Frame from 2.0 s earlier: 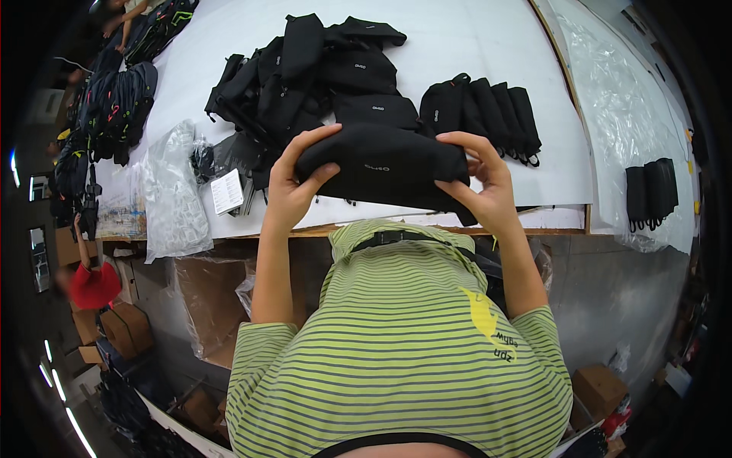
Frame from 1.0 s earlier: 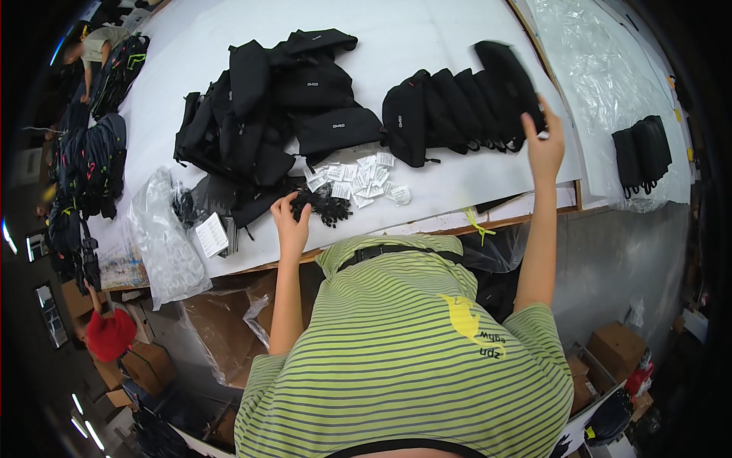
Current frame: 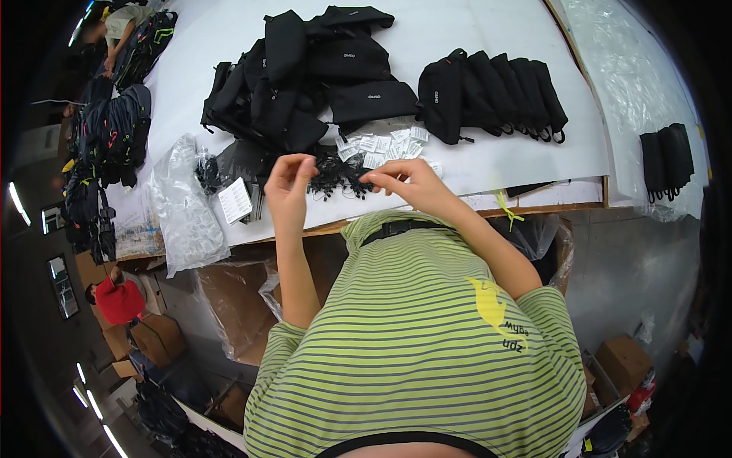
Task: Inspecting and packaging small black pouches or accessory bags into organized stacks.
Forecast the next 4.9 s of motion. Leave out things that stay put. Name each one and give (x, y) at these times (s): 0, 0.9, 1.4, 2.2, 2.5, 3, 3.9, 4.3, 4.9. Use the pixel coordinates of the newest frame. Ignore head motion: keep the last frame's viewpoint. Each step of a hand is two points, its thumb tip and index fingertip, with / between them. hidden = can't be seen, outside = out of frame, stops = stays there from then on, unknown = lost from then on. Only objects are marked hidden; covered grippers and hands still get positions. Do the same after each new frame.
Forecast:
black zip pouch: (373, 101) (373, 101) (373, 101) (373, 101) (373, 101) (373, 101) (365, 105) (375, 124) (382, 139)
black hang tag with white label: (234, 200) (234, 200) (235, 192) (360, 201) (366, 197) (390, 211) (451, 158) (417, 146) hidden
black tag string: (339, 174) (407, 144) (415, 170) (381, 173) (385, 170) (398, 182) (454, 151) (398, 162) (391, 175)
left hand: (307, 160)/(307, 160) (380, 197)/(377, 197) (251, 184)/(214, 188) (368, 194)/(366, 179) (372, 194)/(372, 178) (386, 184)/(393, 185) (411, 126)/(417, 113) (390, 171)/(389, 156) (363, 169)/(361, 170)
right hand: (374, 179)/(368, 181) (419, 134)/(405, 141) (420, 164)/(414, 176) (384, 183)/(389, 182) (388, 182)/(393, 180) (407, 187)/(410, 183) (453, 159)/(452, 161) (414, 168)/(415, 166) (411, 169)/(412, 166)

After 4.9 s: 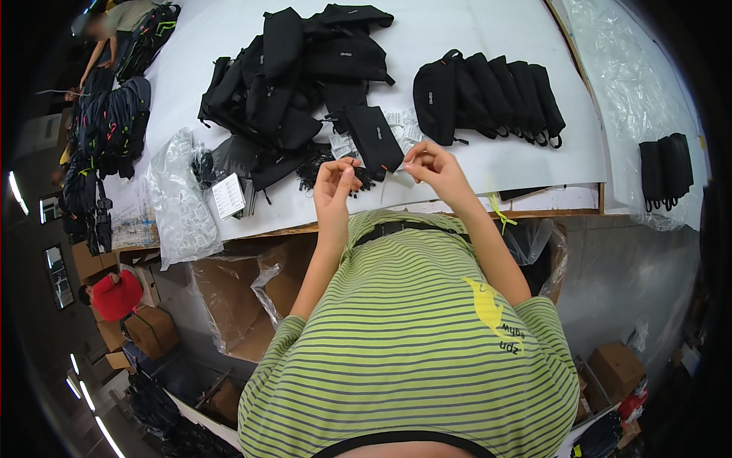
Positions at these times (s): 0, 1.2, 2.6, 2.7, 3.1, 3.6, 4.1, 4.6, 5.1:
black zip pouch: (374, 139) (385, 147) (399, 165) (403, 171) (391, 187) (368, 207) (382, 215) (385, 221) (393, 181)
black hang tag with white label: hidden hidden hidden hidden hidden (470, 206) (481, 119) (438, 123) hidden
black tag string: (382, 175) (401, 174) hidden hidden hidden (445, 186) (451, 153) (434, 111) hidden
left hand: (354, 169)/(352, 169) (398, 179)/(395, 185) (389, 181)/(387, 163) (389, 184)/(388, 167) (381, 200)/(379, 191) (353, 213)/(343, 206) (369, 232)/(361, 221) (374, 241)/(367, 231) (381, 207)/(377, 195)
right hand: (402, 170)/(404, 166) (407, 173)/(405, 168) (423, 169)/(418, 157) (426, 174)/(420, 162) (419, 189)/(408, 171) (463, 215)/(473, 198) (493, 117)/(494, 110) (454, 102)/(437, 121) (389, 174)/(423, 163)

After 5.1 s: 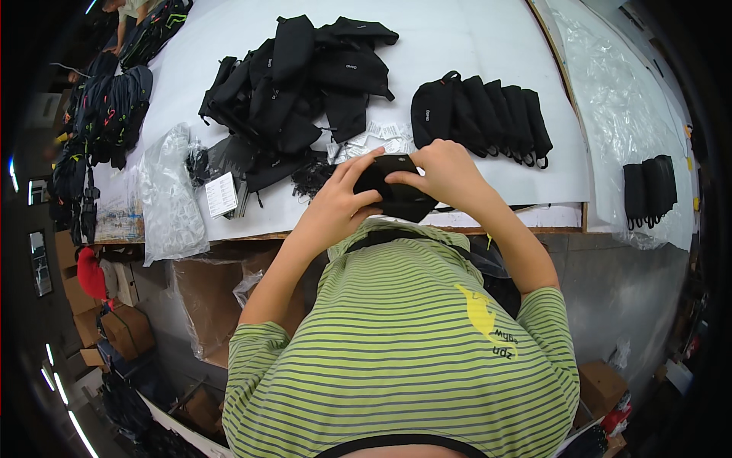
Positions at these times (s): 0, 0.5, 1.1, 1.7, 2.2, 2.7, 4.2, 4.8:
black zip pouch: (391, 189) (393, 211) (387, 219) (390, 174) (355, 167) (387, 182) (372, 189) (455, 182)
left hand: (377, 213)/(375, 201) (380, 217)/(377, 206) (378, 173)/(373, 157) (380, 168)/(363, 132) (344, 155)/(336, 142) (393, 169)/(386, 153) (335, 168)/(311, 137) (348, 197)/(356, 185)
right hand: (388, 181)/(420, 174) (397, 213)/(412, 204) (420, 245)/(427, 237) (421, 204)/(427, 194) (406, 176)/(407, 178) (425, 138)/(429, 125) (412, 199)/(400, 160) (491, 189)/(487, 172)

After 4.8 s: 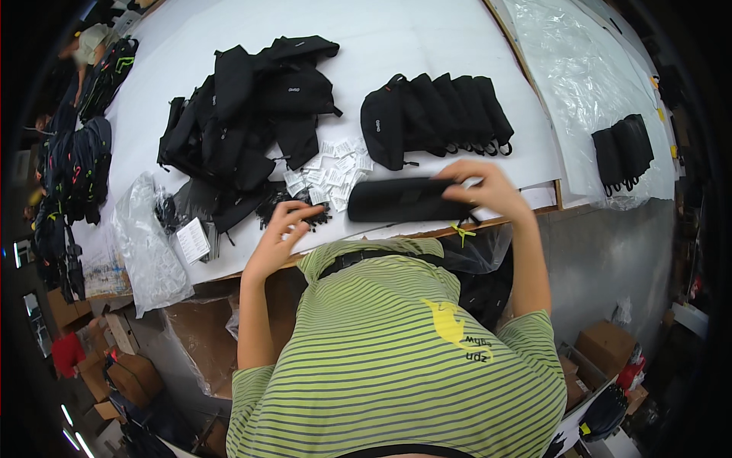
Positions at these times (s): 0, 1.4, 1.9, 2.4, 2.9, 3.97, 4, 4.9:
black zip pouch: (409, 199) (511, 112) stops
black hang tag with white label: (193, 240) (193, 240) (193, 240) (193, 240) (193, 240) (300, 233) (302, 233) (352, 207)
black tag string: hidden (283, 202) (295, 199) (300, 195) (304, 190) (318, 212) (320, 211) (359, 187)
left hand: (310, 227)/(316, 212) (268, 198)/(268, 198) (290, 204)/(288, 199) (291, 208)/(288, 199) (244, 191)/(225, 187) (312, 229)/(305, 225) (313, 230)/(307, 225) (353, 181)/(354, 185)
right hand: (452, 194)/(445, 176) (299, 208)/(300, 212) (307, 206)/(311, 209) (317, 204)/(311, 187) (318, 205)/(320, 204) (323, 218)/(330, 215) (325, 217)/(332, 215) (367, 196)/(367, 198)

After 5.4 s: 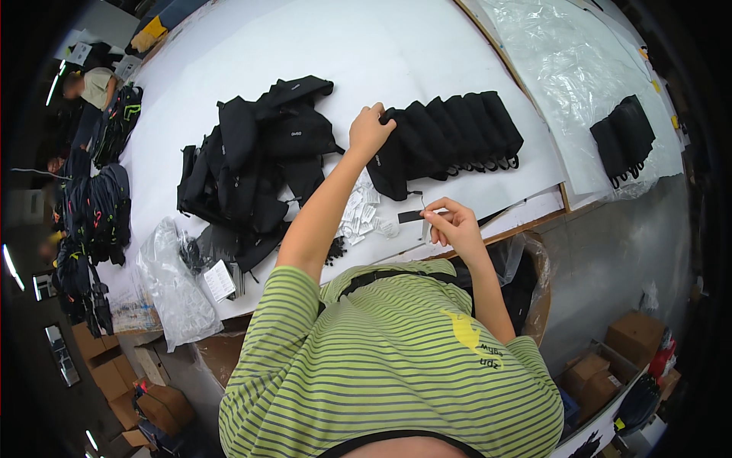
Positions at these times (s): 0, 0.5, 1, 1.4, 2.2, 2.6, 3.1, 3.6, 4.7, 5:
black zip pouch: (387, 160) (400, 212) (373, 228) (360, 226) (359, 240) (377, 241) (377, 261) (353, 261) (332, 311) (324, 333)
black hang tag with white label: (409, 216) (389, 239) (383, 255) (376, 247) (368, 242) (381, 237) (374, 236) (389, 237) (329, 251) (329, 251)
black tag string: (421, 203) (379, 218) (366, 237) (370, 246) (382, 260) (382, 255) (391, 254) (392, 239) hidden hidden
left hand: (395, 123)/(384, 115) (376, 221)/(372, 219) (346, 243)/(349, 237) (352, 251)/(363, 260) (379, 265)/(377, 274) (384, 268)/(376, 269) (386, 256)/(372, 236) (337, 252)/(331, 240) (319, 319)/(313, 315) (310, 341)/(304, 337)
right hand: (426, 214)/(424, 215) (395, 225)/(396, 220) (383, 247)/(387, 240) (397, 238)/(399, 231) (388, 258)/(386, 244) (384, 261)/(383, 248) (394, 245)/(389, 236) (417, 229)/(413, 218) (383, 298)/(386, 306) (356, 336)/(359, 333)

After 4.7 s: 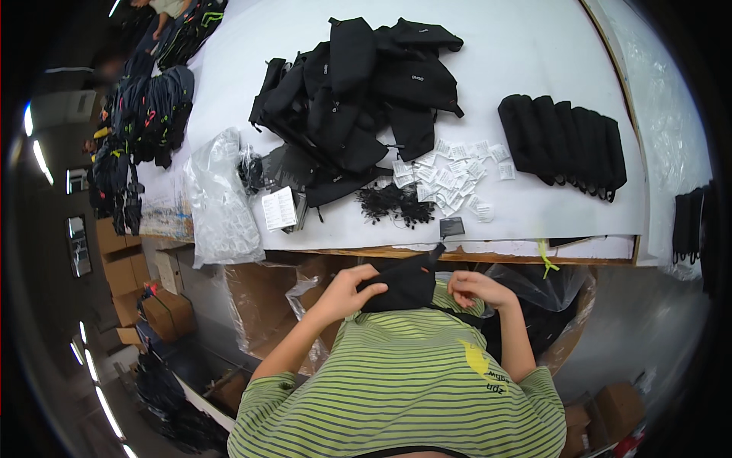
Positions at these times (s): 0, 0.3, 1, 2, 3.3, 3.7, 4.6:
black zip pouch: (400, 283) (379, 300) (351, 308) (362, 280) (364, 302) (349, 267) (378, 284)
black hang tag with white label: (452, 227) (452, 227) (452, 227) (452, 227) (378, 262) (438, 257) (446, 223)
left hand: (386, 289)/(378, 281) (363, 307)/(357, 300) (337, 313)/(336, 309) (346, 294)/(342, 291) (342, 313)/(344, 299) (330, 285)/(328, 274) (358, 295)/(358, 279)
right hand: (453, 284)/(452, 293) (391, 304)/(395, 302) (341, 354)/(342, 353) (371, 269)/(369, 265) (397, 263)/(398, 247) (451, 250)/(461, 239) (459, 214)/(448, 211)

